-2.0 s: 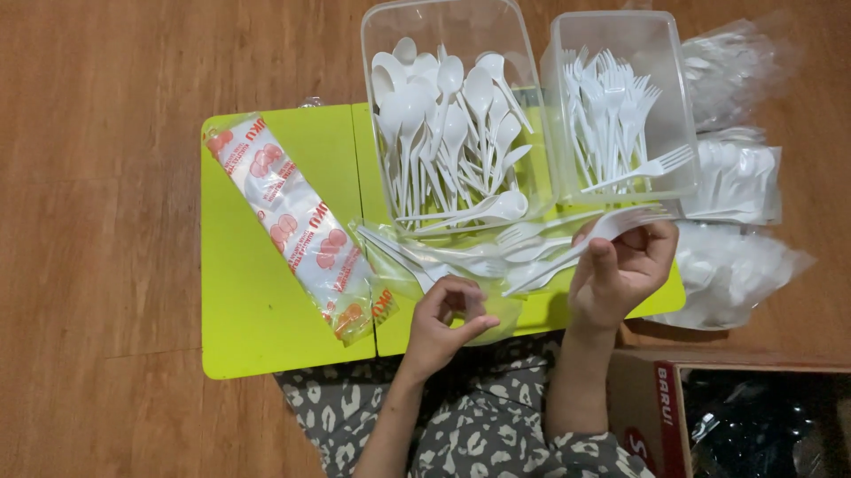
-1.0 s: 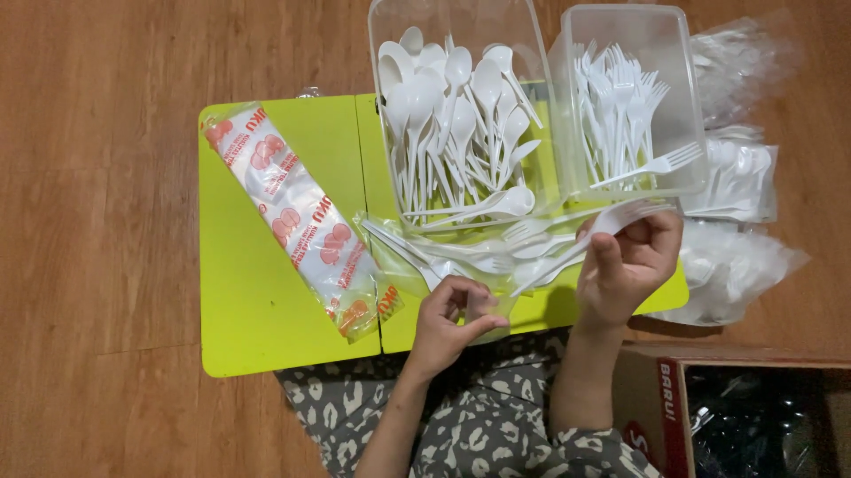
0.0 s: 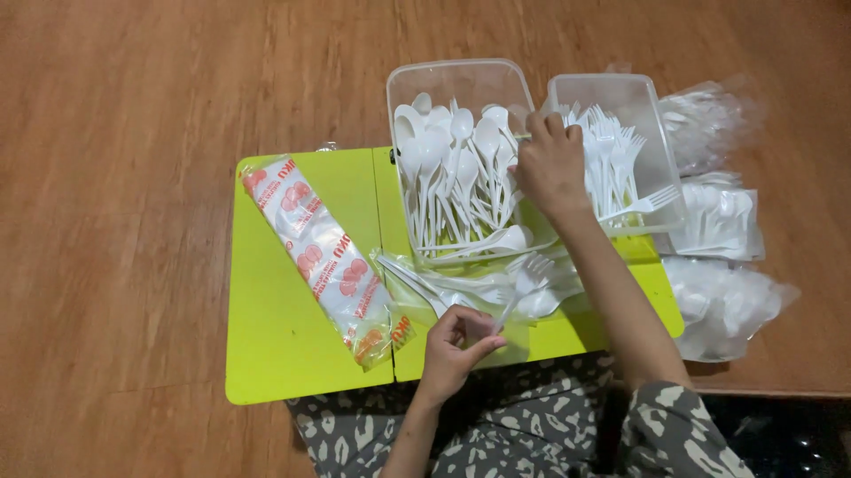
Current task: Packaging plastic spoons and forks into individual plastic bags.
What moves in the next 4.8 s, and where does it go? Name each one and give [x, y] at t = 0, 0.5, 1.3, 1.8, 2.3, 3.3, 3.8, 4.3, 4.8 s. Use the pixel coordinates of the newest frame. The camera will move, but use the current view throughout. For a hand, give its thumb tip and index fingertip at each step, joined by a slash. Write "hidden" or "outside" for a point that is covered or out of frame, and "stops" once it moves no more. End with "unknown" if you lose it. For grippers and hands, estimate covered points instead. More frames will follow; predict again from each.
white plastic fork: [517, 295] [516, 293] [518, 288] [501, 277] [514, 278] [514, 300] [516, 309] [509, 333] hidden
white plastic spoon: hidden hidden [492, 142] [556, 138] [568, 269] [498, 300] [494, 313] [495, 327] [488, 355]
small clear plastic bag: [496, 340] [495, 340] [497, 334] [497, 334] [494, 336] [506, 336] [500, 336] [498, 340] [492, 358]
left hand: [503, 345]/[487, 329] [502, 342]/[486, 325] [502, 334]/[489, 320] [497, 331]/[484, 305] [505, 333]/[491, 316] [501, 339]/[492, 315] [505, 349]/[485, 307] [497, 354]/[490, 305] [489, 368]/[472, 309]
right hand: [515, 167]/[529, 150] [495, 162]/[516, 151] [473, 146]/[483, 149] [596, 133]/[611, 115] [590, 255]/[608, 252] [521, 293]/[517, 272] [510, 317]/[517, 282] [509, 331]/[511, 310] [524, 365]/[509, 340]

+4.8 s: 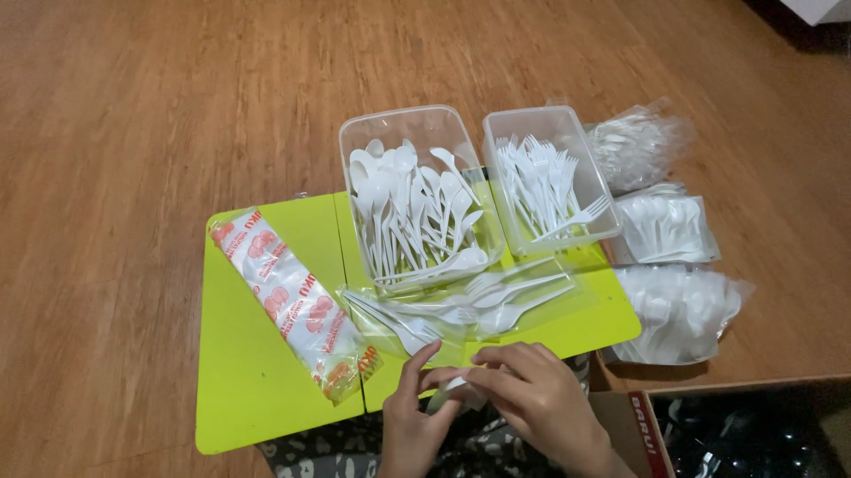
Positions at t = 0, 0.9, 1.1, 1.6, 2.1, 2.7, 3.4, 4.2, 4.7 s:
white plastic fork: hidden hidden hidden [456, 379] [482, 373] [499, 297] [507, 298] stops
white plastic spoon: [449, 389] [447, 385] [447, 384] [431, 380] [471, 355] [496, 284] [507, 281] stops
small clear plastic bag: [453, 392] [446, 387] [444, 387] [439, 370] [472, 368] [496, 292] [507, 289] stops
left hand: [460, 403]/[437, 345] [458, 394]/[458, 365] [467, 418]/[447, 352] [451, 400]/[442, 381] [446, 395]/[435, 347] [461, 369]/[458, 349] [460, 378]/[456, 363] [414, 377]/[415, 374] [420, 381]/[418, 366]
right hand: [487, 396]/[469, 372] [455, 423]/[454, 388] [477, 413]/[459, 389] [480, 423]/[500, 341] [514, 359]/[505, 346] [539, 309]/[528, 271] [457, 364]/[492, 329] [422, 369]/[439, 334] [419, 368]/[442, 328]

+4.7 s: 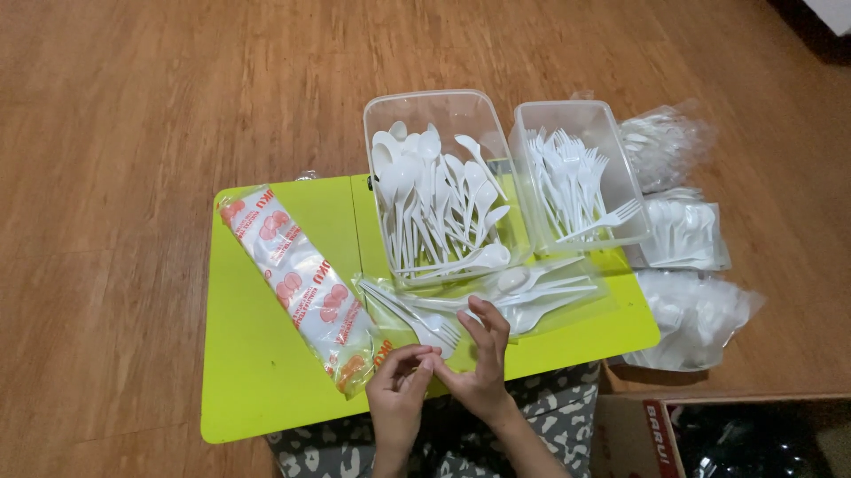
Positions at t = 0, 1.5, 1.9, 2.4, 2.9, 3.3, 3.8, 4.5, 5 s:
left hand: [431, 366]/[429, 351] [421, 369]/[417, 353] [412, 369]/[411, 363] [347, 363]/[358, 357] [358, 370]/[350, 343] [357, 365]/[352, 351] stops
right hand: [429, 353]/[460, 315] [420, 353]/[448, 309] [413, 360]/[437, 316] [384, 392]/[395, 386] [376, 406]/[368, 387] [375, 407]/[366, 372] [355, 419]/[361, 363] [349, 414]/[355, 364] [368, 415]/[361, 408]

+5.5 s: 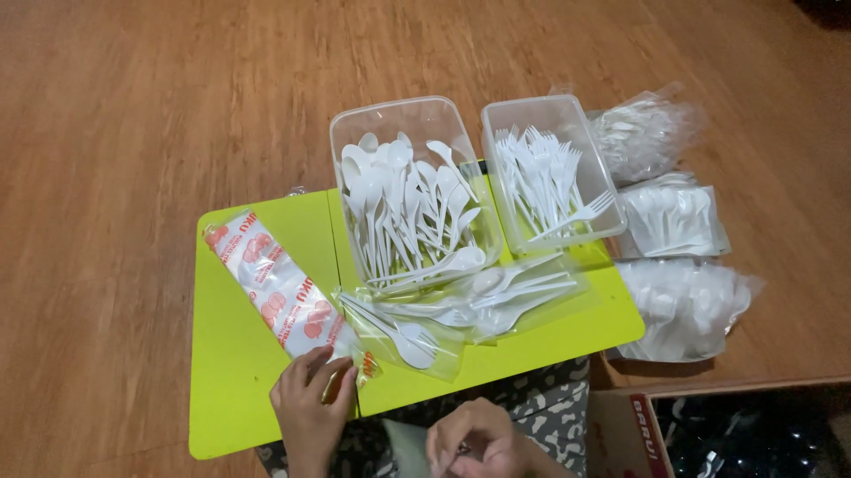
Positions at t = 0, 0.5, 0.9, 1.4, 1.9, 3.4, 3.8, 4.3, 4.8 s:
small clear plastic bag: [411, 449] [454, 350] [460, 356] [462, 357] [456, 358] [449, 367] [449, 364] [455, 365] [452, 371]
white plastic fork: hidden hidden hidden [525, 186] [557, 150] [454, 310] [450, 311] [461, 300] [494, 281]
left hand: [352, 375]/[346, 363] [444, 346]/[443, 329] [455, 346]/[451, 337] [459, 359]/[452, 344] [452, 358]/[442, 329] [458, 367]/[445, 351] [460, 366]/[447, 358] [457, 361]/[447, 348] [457, 363]/[443, 337]
right hand: [446, 466]/[455, 459] [443, 307]/[444, 302] [552, 160]/[533, 149] [524, 182]/[518, 179] [563, 142]/[589, 117] [441, 334]/[420, 321] [433, 327]/[407, 323] [450, 312]/[420, 306] [537, 242]/[518, 215]

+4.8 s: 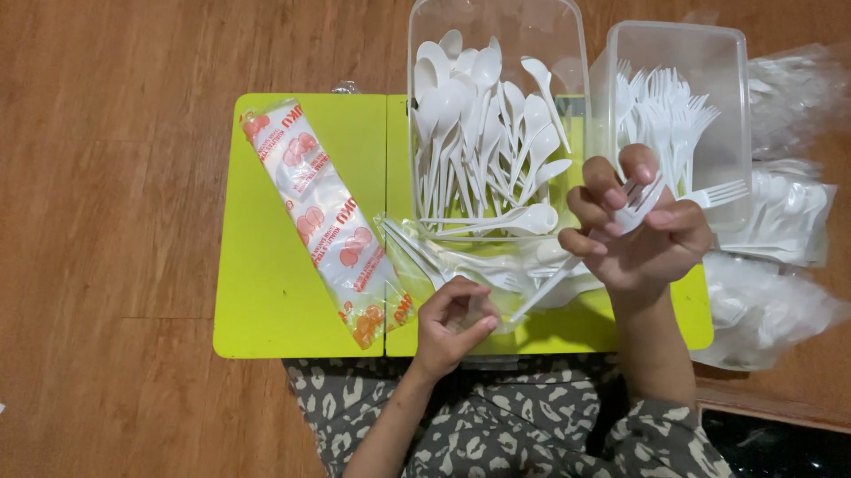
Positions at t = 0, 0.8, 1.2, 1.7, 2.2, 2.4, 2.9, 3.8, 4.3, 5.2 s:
small clear plastic bag: [487, 332] [487, 332] [484, 342] [484, 337] [485, 344] [489, 341] [487, 313] [493, 330] [495, 339] [492, 345]
white plastic fork: [582, 256] [509, 301] [503, 297] [505, 286] [511, 286] [509, 285] [505, 285] [520, 285] [518, 305] [521, 327]
white plastic spoon: hidden hidden hidden hidden [520, 93] [530, 53] [591, 196] [596, 221] [597, 222] [535, 270]
left hand: [494, 324]/[486, 294] [503, 323]/[489, 281] [507, 322]/[494, 285] [496, 321]/[490, 290] [499, 327]/[496, 295] [500, 317]/[496, 286] [487, 304]/[495, 284] [508, 301]/[507, 281] [512, 308]/[502, 298] [515, 308]/[512, 289]
right hand: [656, 220]/[649, 180] [505, 276]/[509, 245] [556, 153]/[528, 151] [543, 149]/[545, 111] [535, 118]/[542, 122] [551, 87]/[559, 83] [550, 242]/[560, 217] [544, 253]/[552, 243] [553, 257]/[560, 244] [512, 301]/[529, 249]

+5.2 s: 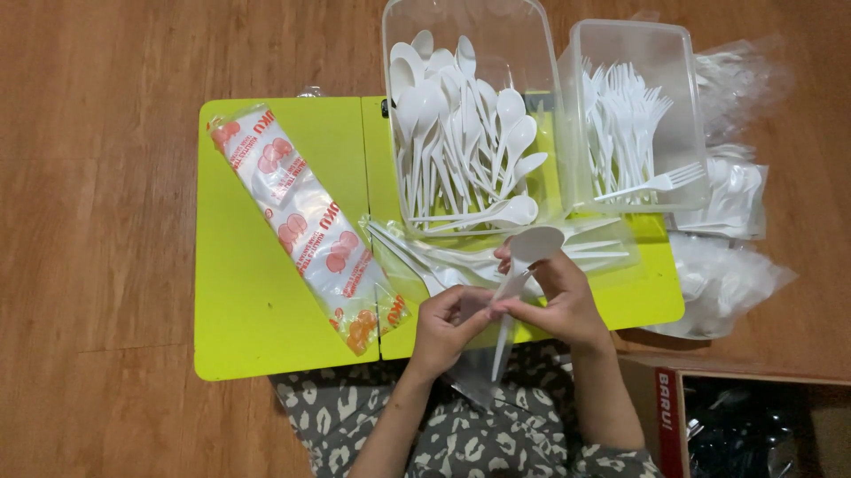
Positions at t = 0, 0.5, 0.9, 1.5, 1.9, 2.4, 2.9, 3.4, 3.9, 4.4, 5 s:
small clear plastic bag: [479, 352] [492, 351] [496, 334] [500, 373] [500, 366] [465, 333] [458, 309] [471, 302] [502, 304] [508, 319] [572, 298]
white plastic fork: [505, 332] [516, 345] [509, 339] [506, 356] [504, 367] [472, 337] [475, 319] [490, 300] [518, 308] [523, 331] [592, 309]
white plastic spoon: [516, 276] [513, 304] [504, 315] [491, 346] [482, 367] [456, 335] [459, 310] [471, 304] [493, 306] [497, 331] [568, 298]
left hand: [498, 315]/[493, 296] [508, 338]/[506, 312] [499, 333]/[505, 301] [513, 388]/[527, 333] [474, 388]/[479, 362] [478, 370]/[471, 336] [475, 334]/[462, 332] [484, 328]/[477, 316] [512, 357]/[489, 296] [513, 373]/[514, 357] [517, 370]/[514, 339]
right hand: [497, 308]/[509, 257] [528, 280]/[533, 265] [525, 323]/[529, 306] [505, 392]/[504, 363] [552, 393]/[529, 363] [573, 364]/[596, 377] [544, 359]/[533, 328] [509, 343]/[508, 324] [513, 347]/[521, 337] [522, 370]/[526, 354] [557, 337]/[573, 326]

